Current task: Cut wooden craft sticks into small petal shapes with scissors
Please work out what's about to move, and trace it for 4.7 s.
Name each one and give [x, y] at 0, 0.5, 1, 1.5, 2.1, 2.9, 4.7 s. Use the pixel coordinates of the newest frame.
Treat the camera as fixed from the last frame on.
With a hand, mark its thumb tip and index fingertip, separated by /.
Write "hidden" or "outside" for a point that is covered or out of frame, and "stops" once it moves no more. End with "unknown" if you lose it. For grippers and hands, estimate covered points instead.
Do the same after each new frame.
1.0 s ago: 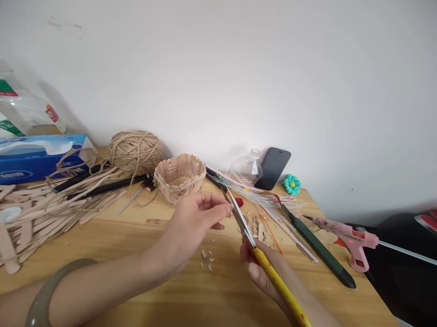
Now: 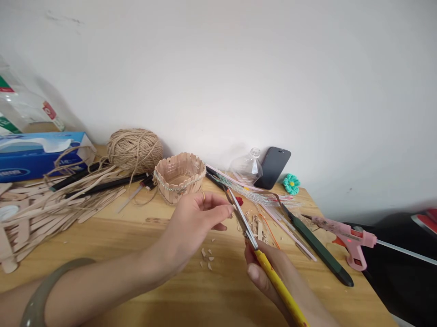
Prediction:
scissors with red and yellow handles: [255, 245] [256, 245] [255, 246] [255, 247] [256, 247] [256, 247] [267, 231]
left hand: [235, 206]/[233, 210] [235, 205]/[235, 211] [234, 206]/[234, 211] [234, 208]/[234, 212] [232, 210]/[232, 214] [234, 209]/[236, 213] [182, 256]/[190, 257]
right hand: [242, 264]/[246, 270] [236, 255]/[250, 270] [243, 263]/[247, 269] [244, 261]/[251, 275] [235, 264]/[254, 276] [239, 260]/[267, 274] [261, 235]/[257, 256]

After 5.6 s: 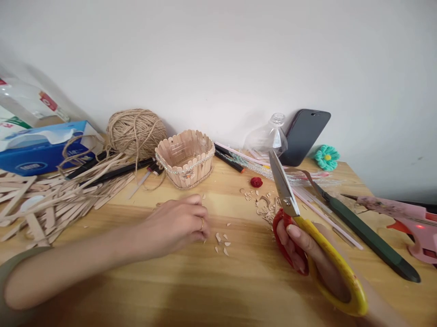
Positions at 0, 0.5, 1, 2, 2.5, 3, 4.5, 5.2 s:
scissors with red and yellow handles: [294, 217] [295, 218] [333, 210] [425, 210] outside outside [358, 216] [345, 221]
small wooden petal piece: hidden hidden hidden hidden hidden hidden [300, 226] [286, 227]
left hand: [206, 232]/[206, 241] [205, 231]/[198, 241] [216, 245]/[212, 251] [257, 193]/[261, 198] [325, 232]/[328, 237] unknown
right hand: [283, 222]/[294, 256] [285, 225]/[294, 256] [324, 215]/[314, 245] [408, 212]/[368, 241] outside/[386, 250] outside/[389, 239] [306, 227]/[303, 227] [289, 230]/[298, 229]

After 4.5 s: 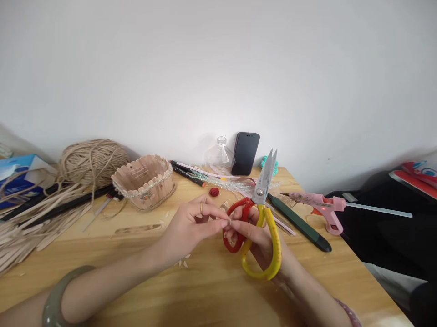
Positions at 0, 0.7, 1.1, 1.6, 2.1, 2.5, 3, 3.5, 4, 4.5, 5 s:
scissors with red and yellow handles: [259, 206] [256, 211] [254, 212] [256, 213] [231, 225] [231, 226] [230, 226] [231, 226] stops
small wooden petal piece: [229, 222] [224, 225] [223, 229] [225, 227] [213, 196] stops
left hand: [225, 221]/[231, 224] [221, 225]/[221, 230] [221, 232]/[220, 236] [224, 227]/[221, 231] [212, 195]/[209, 198] [210, 194]/[208, 199] [210, 196]/[208, 201] [211, 197]/[208, 201] [212, 196]/[208, 202] [210, 199]/[208, 204] [213, 195]/[211, 200]
right hand: [228, 221]/[233, 222] [223, 226]/[232, 225] [222, 226]/[232, 225] [221, 221]/[234, 224] [222, 242]/[225, 250] [220, 245]/[221, 243] [220, 246]/[221, 248] [222, 246]/[223, 244] [220, 243]/[225, 244] [220, 243]/[222, 242] [224, 241]/[227, 243]

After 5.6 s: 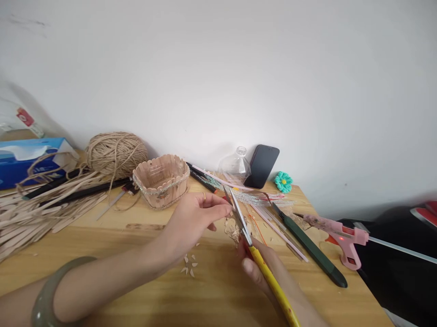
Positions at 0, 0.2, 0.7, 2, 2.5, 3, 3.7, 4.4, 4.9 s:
scissors with red and yellow handles: [249, 242] [249, 241] [248, 243] [249, 245] [250, 246] [250, 241] [280, 216] [298, 212] [311, 216]
small wooden petal piece: [232, 209] [233, 210] [233, 212] [232, 212] [232, 213] [232, 210] [176, 264] stops
left hand: [233, 207]/[231, 211] [234, 207]/[232, 211] [234, 208]/[232, 213] [233, 209]/[231, 213] [234, 209]/[231, 213] [234, 207]/[230, 212] [170, 260]/[173, 267] [222, 202]/[239, 208] [198, 226]/[204, 232]
right hand: [237, 256]/[244, 264] [238, 258]/[244, 263] [237, 255]/[245, 265] [237, 260]/[248, 269] [237, 258]/[251, 270] [238, 253]/[254, 272] [278, 212]/[270, 235] [280, 217]/[281, 228] [286, 218]/[285, 226]

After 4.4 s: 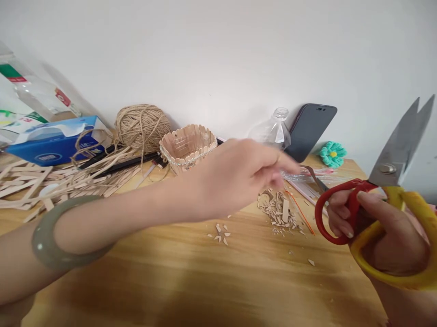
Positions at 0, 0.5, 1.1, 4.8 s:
scissors with red and yellow handles: [385, 186] [411, 193] [394, 189] hidden
left hand: [265, 172]/[287, 180] [230, 200]/[236, 207] [227, 220]/[228, 225] [300, 215]/[279, 208]
right hand: [348, 193]/[347, 207] [356, 195]/[357, 205] [346, 191]/[347, 206] unknown

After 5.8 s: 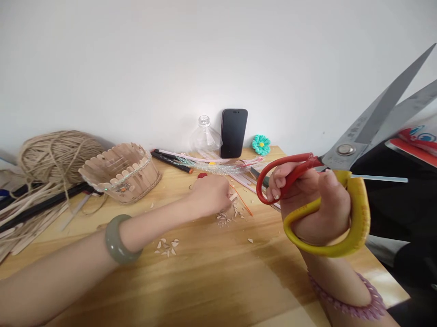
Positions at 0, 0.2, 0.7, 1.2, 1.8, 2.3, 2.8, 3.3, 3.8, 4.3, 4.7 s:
scissors with red and yellow handles: [338, 166] [338, 166] [268, 172] [273, 171] [264, 176] [244, 188] [238, 194] stops
short piece of wooden craft stick: [232, 197] [231, 189] [231, 183] [229, 190] [228, 196] [214, 168] [217, 172] [218, 173] [217, 173] [213, 173] [208, 173]
left hand: [232, 203]/[226, 204] [230, 193]/[226, 198] [229, 190]/[227, 188] [219, 196]/[212, 201] [231, 194]/[233, 196] [220, 168]/[215, 163] [221, 170]/[213, 170] [222, 171]/[212, 171] [222, 172]/[211, 171] [217, 172]/[211, 169] [213, 173]/[210, 167]
right hand: [317, 161]/[281, 183] [315, 164]/[279, 182] [240, 188]/[240, 179] [238, 183]/[246, 180] [231, 187]/[242, 180] [235, 199]/[237, 208] [222, 204]/[229, 209] [224, 203]/[231, 211] [226, 201]/[236, 213] [225, 201]/[238, 213] [223, 200]/[241, 215]

